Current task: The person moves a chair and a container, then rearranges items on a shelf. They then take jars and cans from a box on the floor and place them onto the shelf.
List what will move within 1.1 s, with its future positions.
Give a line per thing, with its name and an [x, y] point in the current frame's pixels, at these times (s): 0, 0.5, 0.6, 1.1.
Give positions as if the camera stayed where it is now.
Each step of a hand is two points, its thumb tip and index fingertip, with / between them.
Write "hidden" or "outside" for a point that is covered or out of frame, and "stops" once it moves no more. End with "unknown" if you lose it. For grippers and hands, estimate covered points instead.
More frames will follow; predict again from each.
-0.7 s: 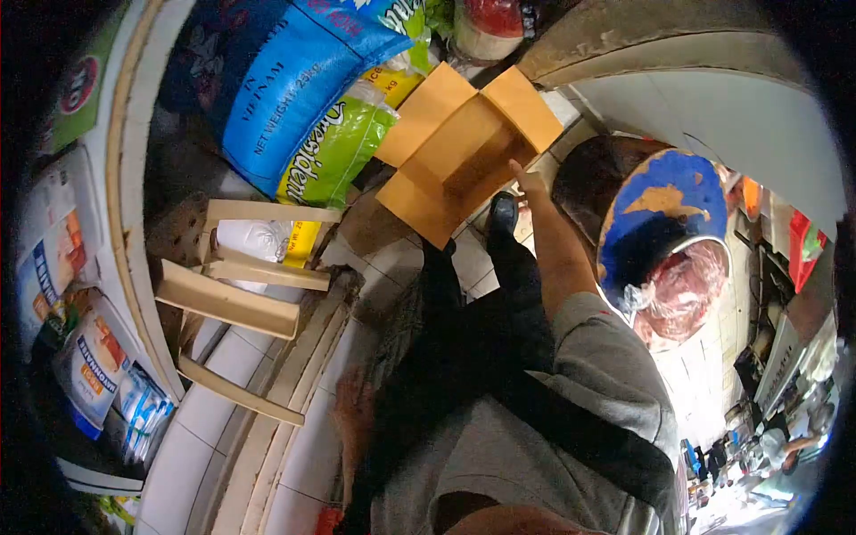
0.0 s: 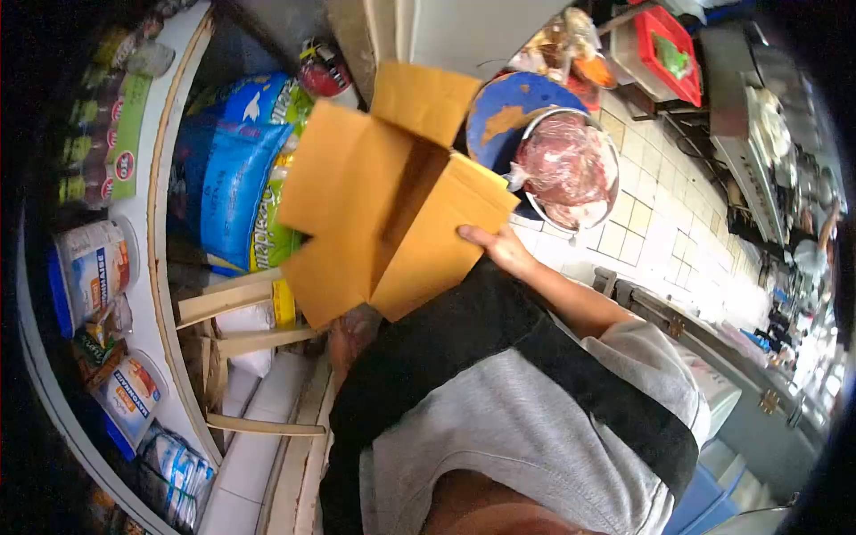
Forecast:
open brown cardboard box: [395, 201] [738, 142] [766, 187] hidden
left hand: [337, 312]/[350, 305] [462, 276]/[445, 247] [464, 280]/[450, 253] [280, 379]/[268, 393]
right hand: [459, 231]/[452, 220] [792, 258]/[786, 242] [790, 266]/[794, 264] [533, 145]/[522, 136]

